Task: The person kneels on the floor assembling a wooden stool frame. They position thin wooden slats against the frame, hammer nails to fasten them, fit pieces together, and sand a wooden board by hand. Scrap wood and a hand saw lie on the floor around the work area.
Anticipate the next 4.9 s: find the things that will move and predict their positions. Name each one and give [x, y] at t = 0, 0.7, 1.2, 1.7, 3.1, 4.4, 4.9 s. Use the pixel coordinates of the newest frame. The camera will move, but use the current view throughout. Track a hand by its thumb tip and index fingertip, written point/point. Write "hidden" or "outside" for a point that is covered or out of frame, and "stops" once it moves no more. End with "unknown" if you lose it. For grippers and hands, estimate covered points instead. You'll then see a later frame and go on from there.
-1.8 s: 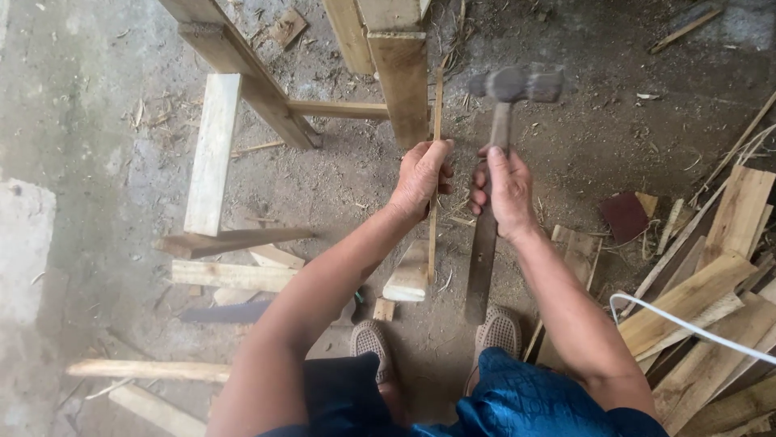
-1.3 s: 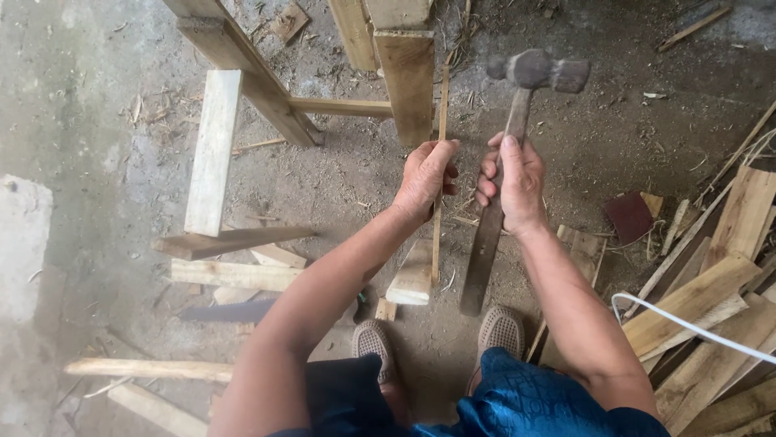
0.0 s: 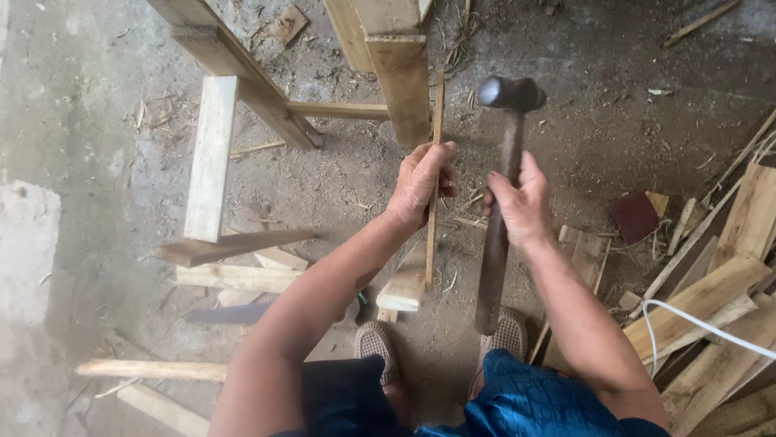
ball-peen hammer with wooden handle: [510, 155] [447, 192] [427, 193] [438, 189] [486, 155] [490, 108] [502, 110]
thin wooden slat with attached leg board: [432, 223] [443, 220] [439, 221] [431, 222] [413, 221] [419, 218] [413, 218]
partly assembled wooden stool frame: [335, 110] [335, 110] [335, 110] [335, 110] [320, 113] stops
left hand: [453, 142]/[453, 148] [463, 141]/[453, 146] [463, 139]/[453, 144] [446, 83]/[373, 34] [430, 122]/[365, 71] [416, 121]/[368, 72] [418, 121]/[367, 69]
right hand: [489, 176]/[495, 158] [455, 175]/[470, 172] [445, 175]/[465, 168] [434, 189]/[452, 178] [458, 177]/[453, 165] [454, 166]/[455, 149] [459, 164]/[468, 149]

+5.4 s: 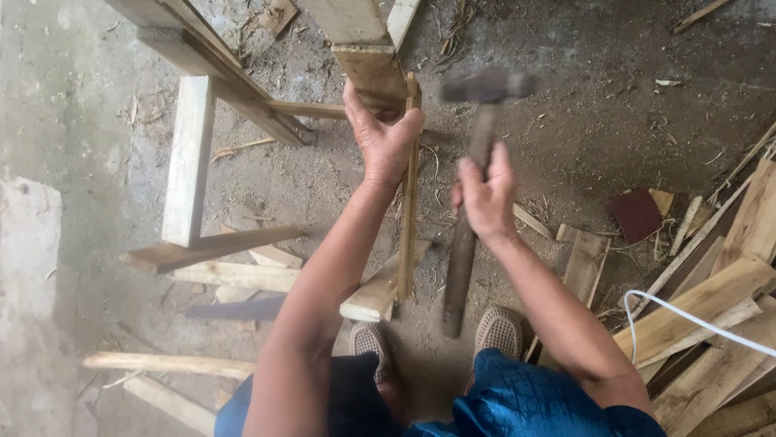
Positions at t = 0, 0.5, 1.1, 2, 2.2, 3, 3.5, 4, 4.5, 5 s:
ball-peen hammer with wooden handle: [479, 148] [537, 195] [538, 224] stops
thin wooden slat with attached leg board: [409, 216] [407, 222] [407, 231] [411, 227] [410, 227] [407, 239] [412, 225] [399, 222] [383, 244] [373, 248]
partly assembled wooden stool frame: [310, 109] [310, 113] [314, 116] [313, 118] [312, 118] [312, 122] [311, 105] [302, 111] [294, 122] [294, 122]
left hand: [411, 117]/[360, 67] [416, 120]/[360, 65] [426, 110]/[364, 71] [427, 118]/[365, 68] [426, 129]/[353, 76] [430, 151]/[385, 120] [400, 89]/[355, 43] [391, 77]/[376, 51] [382, 83]/[382, 55] [373, 92]/[371, 67]
right hand: [461, 161]/[469, 140] [517, 200]/[533, 183] [497, 249]/[524, 212] [422, 267]/[402, 261] [420, 267]/[406, 260] [429, 141]/[422, 147] [429, 127]/[422, 145] [425, 130]/[417, 141] [412, 152]/[410, 152] [406, 146]/[405, 159]

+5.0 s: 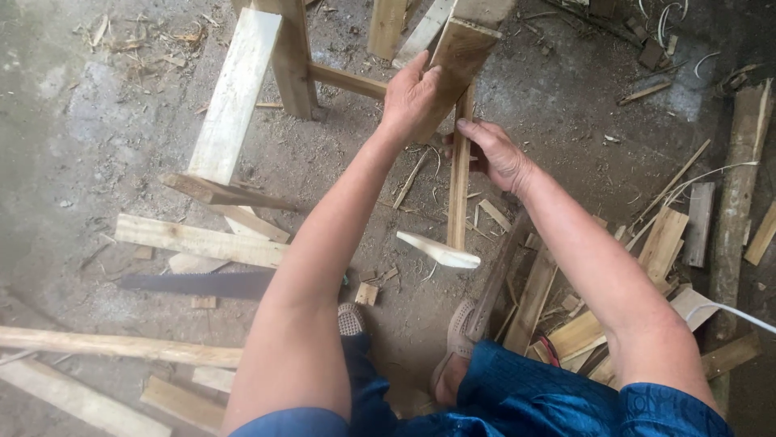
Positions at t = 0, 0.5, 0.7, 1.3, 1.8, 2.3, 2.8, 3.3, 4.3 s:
thin wooden slat with attached leg board: [458, 192] [461, 192] [468, 196] [478, 196] [486, 193] [493, 193] [489, 180] stops
partly assembled wooden stool frame: [348, 81] [356, 84] [356, 84] [361, 85] [356, 84] [364, 82] stops
left hand: [436, 71]/[430, 52] [442, 102]/[425, 80] [461, 168]/[437, 135] [470, 89]/[430, 10] [465, 53]/[427, 22] [467, 84]/[404, 39] [461, 88]/[417, 76] [485, 218]/[447, 154] [453, 265]/[449, 232]
right hand: [460, 124]/[446, 139] [454, 131]/[448, 130] [445, 130]/[442, 124] [443, 123]/[435, 127] [441, 135]/[436, 134] [440, 132]/[437, 124] [442, 116]/[455, 117] [463, 144]/[462, 142] [441, 182]/[440, 156]

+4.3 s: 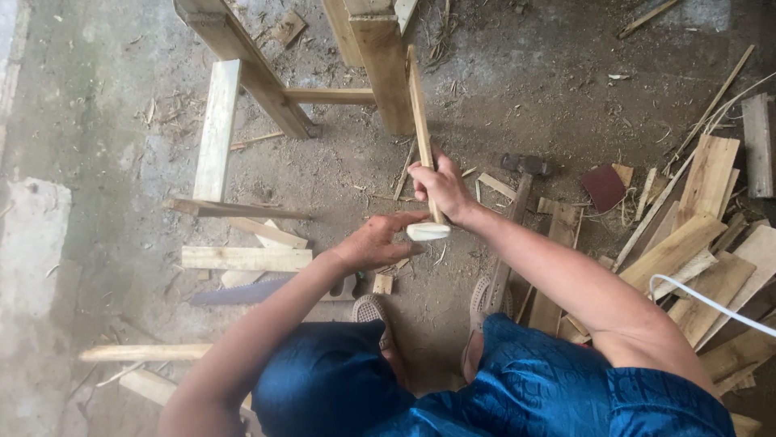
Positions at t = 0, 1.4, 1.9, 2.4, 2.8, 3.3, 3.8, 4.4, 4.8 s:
thin wooden slat with attached leg board: [427, 164] [470, 134] [470, 135] [478, 133] [472, 134] [473, 136] [456, 134] [448, 135] [444, 140]
partly assembled wooden stool frame: [325, 95] [333, 60] [333, 66] [322, 71] [322, 64] [325, 64] [319, 79] stops
left hand: [421, 250]/[422, 220] [410, 54]/[369, 21] [406, 55]/[362, 20] [404, 76]/[386, 66] [412, 74]/[398, 65] [416, 82]/[403, 64] [411, 75]/[396, 58] stops
right hand: [411, 172]/[414, 148] [448, 181]/[437, 158] [453, 186]/[443, 150] [457, 184]/[449, 149] [452, 188]/[445, 151] [449, 188]/[448, 151] [433, 181]/[435, 147] [429, 180]/[434, 149] [429, 183]/[434, 155]

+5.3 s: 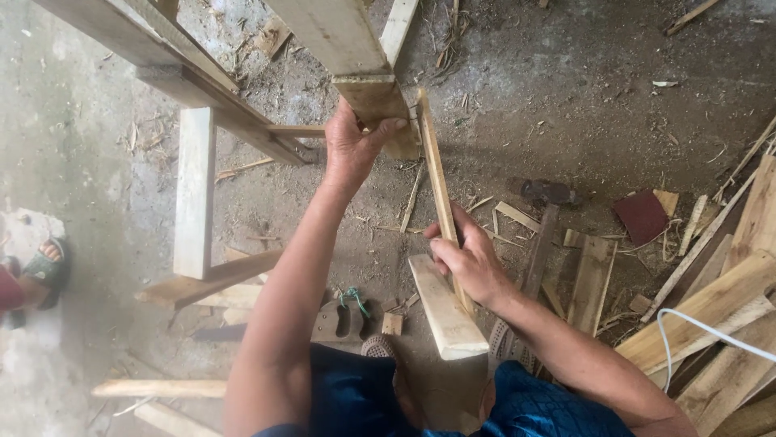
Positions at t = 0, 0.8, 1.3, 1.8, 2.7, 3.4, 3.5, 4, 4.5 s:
thin wooden slat with attached leg board: [445, 221] [438, 223] [434, 220] [430, 222] [427, 223] [418, 226] [418, 225] [419, 229] [417, 242]
partly assembled wooden stool frame: [297, 130] [298, 130] [312, 131] [316, 129] [314, 125] [313, 127] [314, 127] [317, 130] [319, 135]
left hand: [408, 122]/[381, 100] [410, 117]/[376, 93] [443, 133]/[362, 83] [449, 134]/[350, 80] [437, 131]/[360, 86] [430, 134]/[358, 85] [429, 136]/[359, 86] [427, 142]/[355, 98] [432, 137]/[358, 102]
right hand: [432, 245]/[436, 200] [423, 248]/[435, 201] [421, 243]/[433, 196] [420, 242]/[421, 204] [400, 251]/[425, 182] [403, 254]/[413, 199] [403, 256]/[413, 199] [405, 257]/[413, 197] [504, 250]/[553, 225]

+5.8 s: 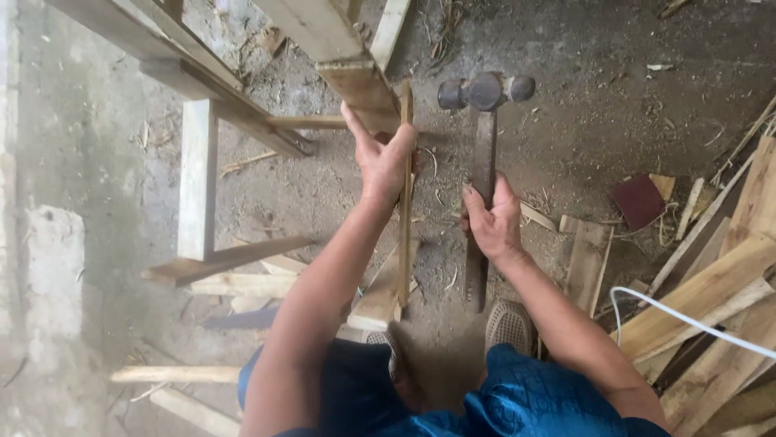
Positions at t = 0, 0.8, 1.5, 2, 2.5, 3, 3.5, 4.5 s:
ball-peen hammer with wooden handle: [484, 152] [478, 141] [477, 140] [487, 132] [493, 129] [479, 139] [457, 152] [446, 159]
left hand: [412, 130]/[342, 105] [412, 136]/[343, 112] [408, 139]/[342, 112] [404, 139]/[338, 112] [405, 138]/[336, 110] [403, 136]/[335, 109] [400, 136]/[335, 112] [398, 141]/[330, 112]
right hand: [465, 184]/[468, 186] [456, 176]/[455, 170] [454, 179]/[455, 180] [463, 174]/[465, 172] [466, 170]/[467, 169] [458, 179]/[458, 179] [441, 193]/[443, 190] [434, 199]/[435, 198]

